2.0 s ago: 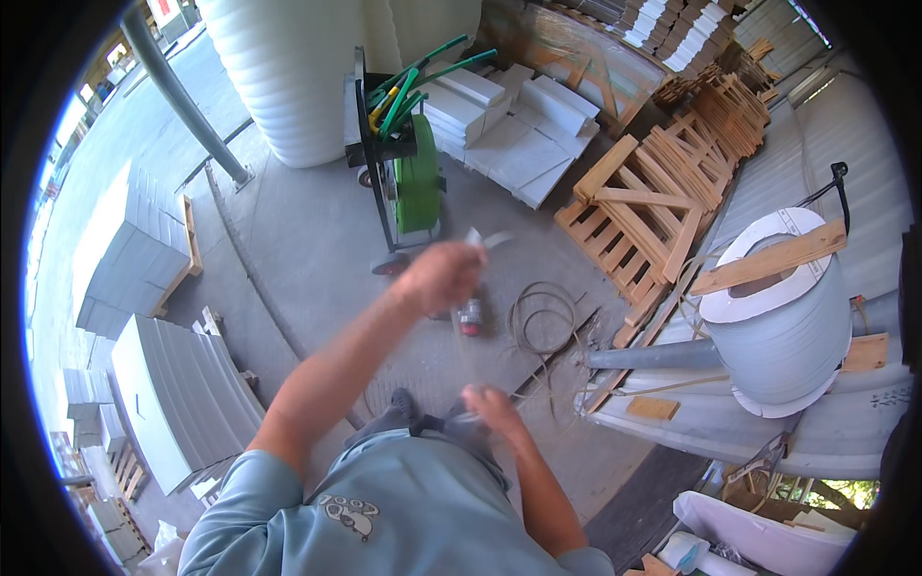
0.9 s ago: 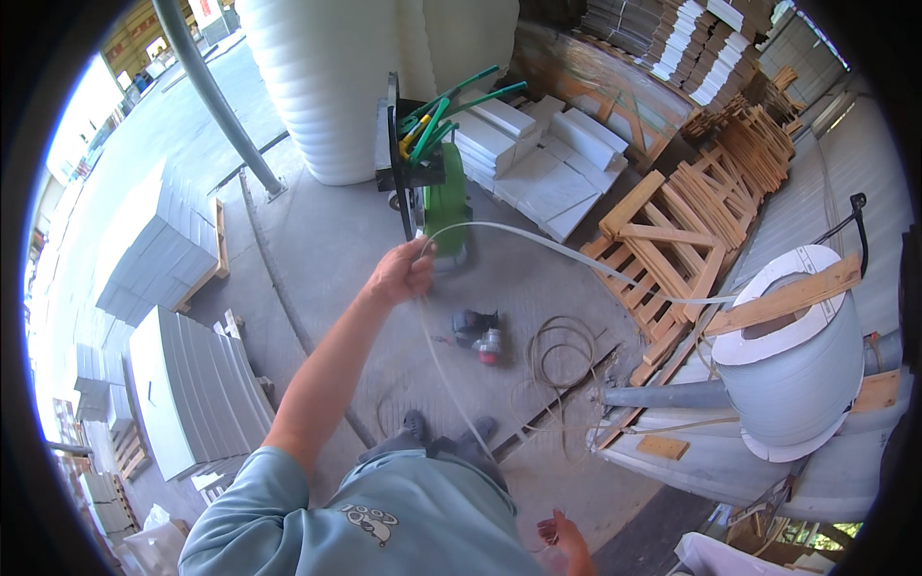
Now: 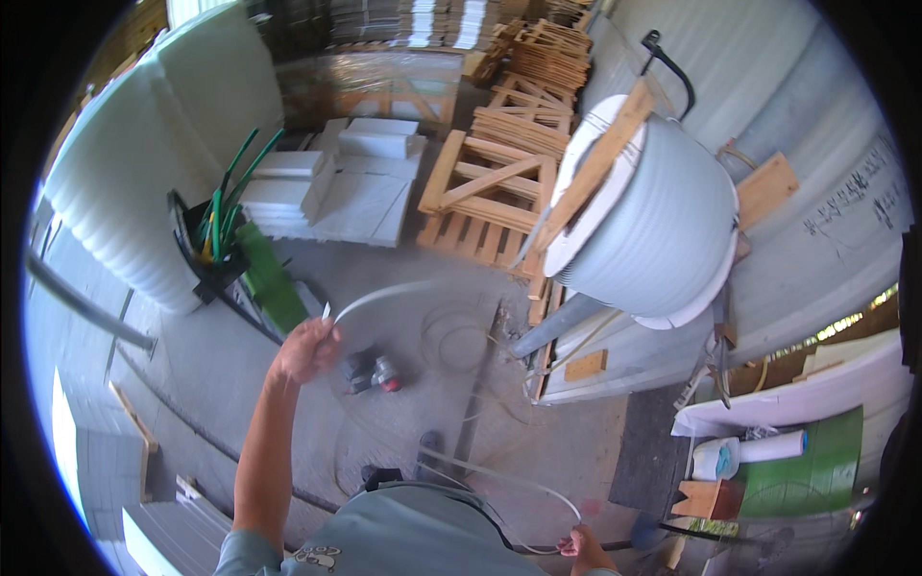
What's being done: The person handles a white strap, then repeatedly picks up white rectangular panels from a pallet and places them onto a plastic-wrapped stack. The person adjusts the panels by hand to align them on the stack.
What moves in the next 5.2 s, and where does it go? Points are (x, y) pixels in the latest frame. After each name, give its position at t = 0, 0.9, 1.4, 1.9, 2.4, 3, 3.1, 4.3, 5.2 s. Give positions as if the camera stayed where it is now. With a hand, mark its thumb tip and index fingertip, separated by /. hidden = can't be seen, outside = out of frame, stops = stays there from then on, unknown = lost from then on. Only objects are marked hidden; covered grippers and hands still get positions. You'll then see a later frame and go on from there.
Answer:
white plastic strap: (454, 461) (384, 400) (389, 416) (374, 444) (389, 452) (391, 455) (391, 457) (374, 405) (327, 359)
white plastic strap: hidden hidden hidden hidden hidden hidden hidden (542, 313) (470, 218)
dark metal cutting blade: hidden (732, 300) (725, 288) (696, 311) (390, 415) (484, 403) (482, 401) (526, 343) (458, 179)
left hand: (325, 320)/(336, 338) (379, 403)/(385, 414) (385, 417)/(392, 427) (388, 406)/(396, 416) (387, 415)/(391, 427) (381, 426)/(392, 435) (380, 424)/(392, 432) (312, 410)/(324, 417) (309, 419)/(319, 430)
right hand: (571, 531)/(562, 539) (726, 326)/(732, 323) (716, 310)/(728, 315) (698, 346)/(687, 351) (409, 414)/(405, 422) (500, 411)/(501, 417) (497, 412)/(499, 418) (528, 349)/(530, 351) (471, 188)/(470, 190)

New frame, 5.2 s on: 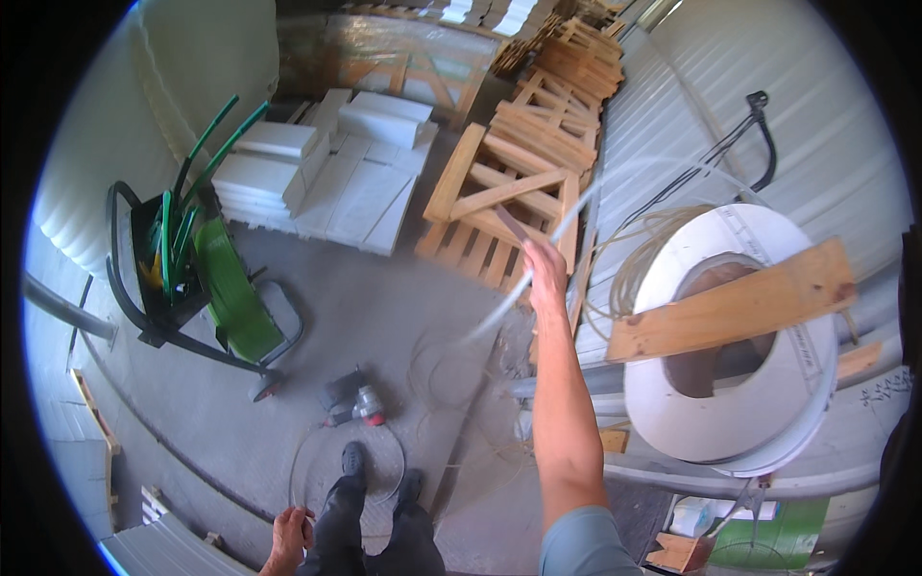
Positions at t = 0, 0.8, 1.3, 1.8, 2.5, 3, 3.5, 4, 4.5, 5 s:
white plastic strap: (314, 432) (367, 506) (370, 555) (359, 557) (305, 553) (364, 510) (449, 415) (577, 528) (454, 566) (538, 571)
white plastic strap: (521, 285) (405, 462) (407, 527) (396, 535) (371, 492) (380, 463) (466, 359) (586, 512) (470, 519) (545, 569)
dark metal cutting blade: (513, 226) (430, 431) (385, 529) (382, 527) (399, 439) (454, 248) hidden hidden outside outside
left hand: (299, 509)/(311, 520) (350, 482)/(371, 478) (302, 494)/(317, 478) (281, 499)/(303, 493) (248, 542)/(264, 553) outside (250, 563)/(255, 563) (238, 526)/(249, 527) (341, 535)/(355, 527) (587, 499)/(592, 513)
right hand: (529, 244)/(525, 244) (448, 457)/(445, 443) (409, 538)/(403, 528) (412, 536)/(401, 524) (417, 457)/(407, 461) (469, 265)/(465, 272) unknown

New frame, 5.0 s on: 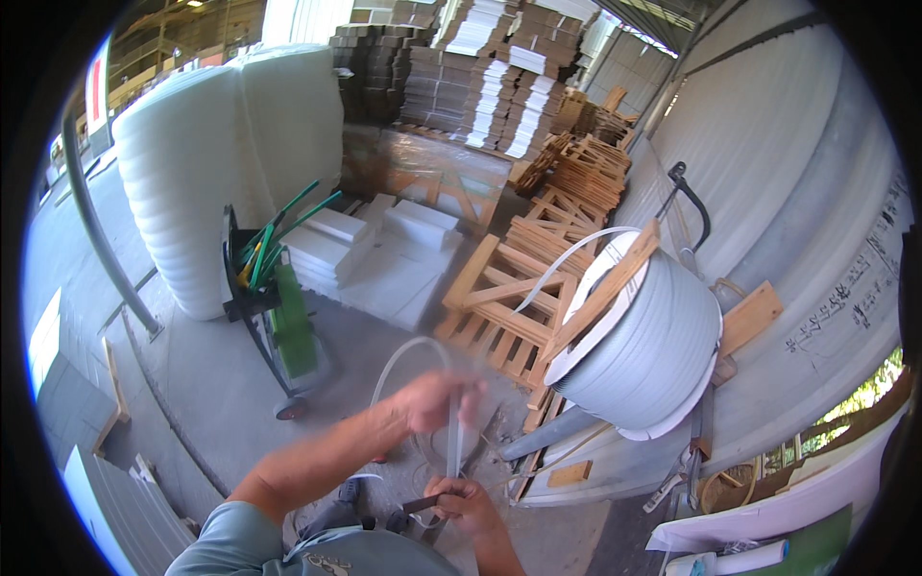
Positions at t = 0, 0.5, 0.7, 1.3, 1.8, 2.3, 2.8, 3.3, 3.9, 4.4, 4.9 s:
white plastic strap: (452, 446) (520, 374) (543, 364) (518, 363) (373, 440) (393, 480) (396, 501) (383, 501) (385, 489) (399, 493) (374, 498)
white plastic strap: (458, 446) (526, 374) (547, 368) (527, 367) (389, 429) (408, 469) (409, 479) (400, 505) (395, 492) (423, 506) (387, 505)
dark metal cutting blade: (421, 504) (416, 500) (421, 496) (412, 466) (425, 494) (403, 414) (402, 407) (404, 440) (416, 452) (454, 471) (696, 439)
left hand: (476, 366)/(484, 387) (621, 214)/(618, 222) (659, 180)/(649, 185) (644, 203)/(656, 220) (442, 399)/(431, 413) (399, 491)/(386, 506) (406, 478)/(400, 479) (380, 454)/(387, 465) (370, 450)/(374, 464) (377, 455)/(387, 464) (391, 457)/(395, 466)
right hand: (438, 498)/(430, 496) (439, 505)/(434, 504) (441, 502)/(438, 501) (432, 480)/(432, 477) (442, 501)/(442, 491) (422, 430)/(413, 427) (414, 424)/(409, 426) (419, 452)/(410, 450) (429, 458)/(425, 462) (470, 482)/(466, 491) (697, 471)/(695, 468)

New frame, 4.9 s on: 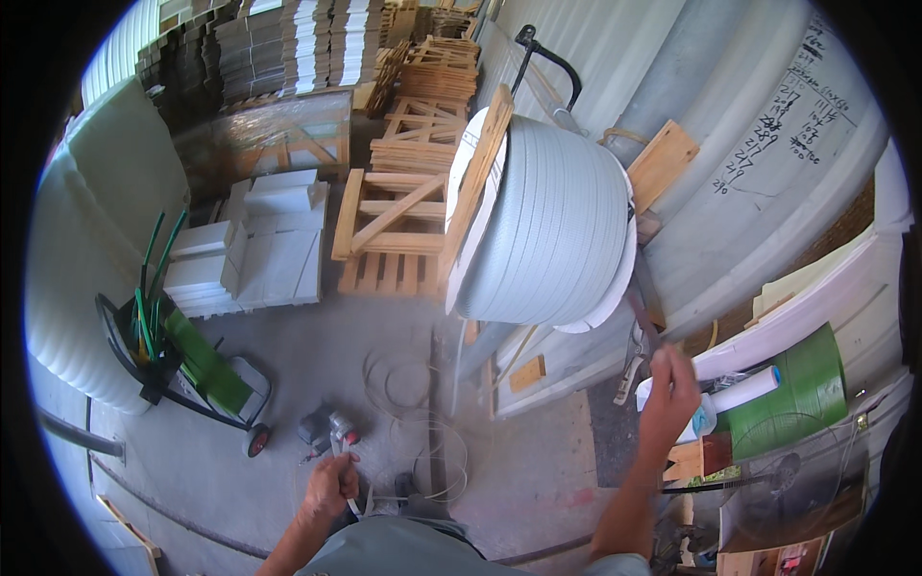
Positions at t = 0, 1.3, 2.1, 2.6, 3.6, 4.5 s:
white plastic strap: (354, 504) (354, 469) (287, 525) (269, 563) outside outside
white plastic strap: (369, 504) (358, 461) (281, 517) (268, 556) outside hidden
left hand: (344, 456)/(353, 462) (336, 450)/(346, 452) (303, 528)/(325, 525) outside outside unknown
right hand: (658, 356)/(655, 352) (375, 481)/(369, 477) (239, 503)/(243, 509) (142, 464)/(144, 470) unknown

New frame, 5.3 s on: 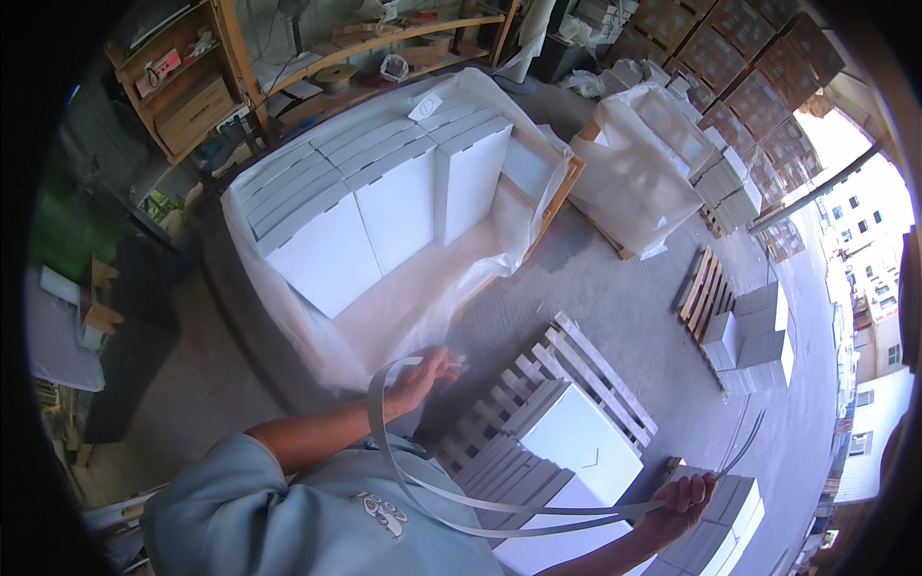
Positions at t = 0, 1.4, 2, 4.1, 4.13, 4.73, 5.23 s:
white plastic strap: (468, 501) (517, 232) (472, 190) (392, 192) (393, 191) (395, 199) (401, 181)
white plastic strap: (475, 531) (517, 222) (479, 177) (397, 184) (398, 184) (397, 188) (431, 172)
left hand: (441, 347)/(444, 368) (499, 227)/(503, 236) (443, 207)/(449, 220) (328, 195)/(304, 195) stops
right hand: (714, 486)/(710, 481) (518, 237)/(515, 247) (486, 197)/(490, 206) (373, 175)/(377, 178) (371, 176)/(376, 179) (380, 174)/(385, 175) (420, 156)/(423, 165)

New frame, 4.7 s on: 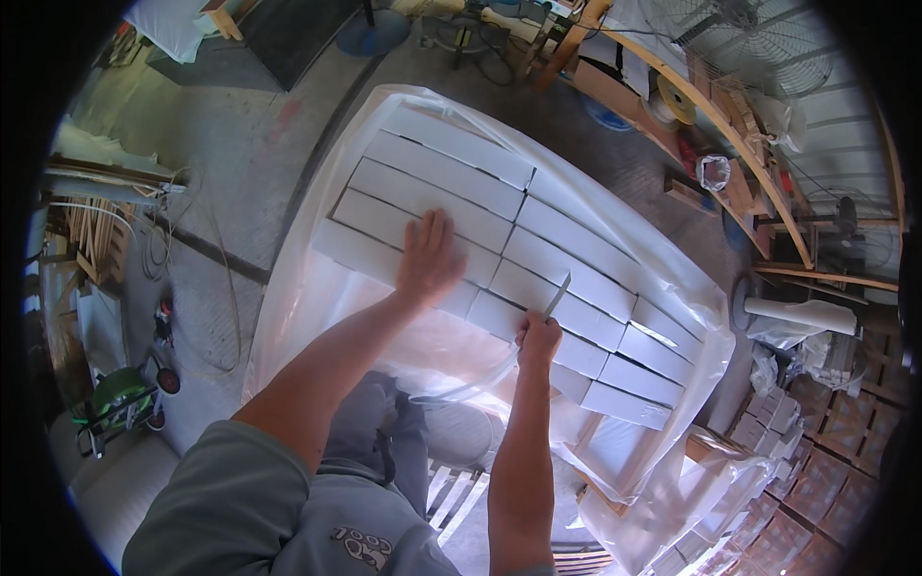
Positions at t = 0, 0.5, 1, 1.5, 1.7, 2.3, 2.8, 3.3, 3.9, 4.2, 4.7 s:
white plastic strap: (483, 382) (514, 374) stops
white plastic strap: (501, 374) (546, 400) (551, 407) (555, 404) (556, 402) (544, 392) (532, 396) (514, 400) stops
right hand: (531, 313)/(530, 321) (577, 354)/(565, 365) (576, 352)/(570, 363) (578, 350)/(573, 360) (580, 347)/(573, 357) (571, 347)/(561, 355) (547, 353)/(535, 357) (448, 466)/(449, 465) (388, 504)/(381, 500) (367, 501)/(362, 495) (367, 517)/(362, 511)

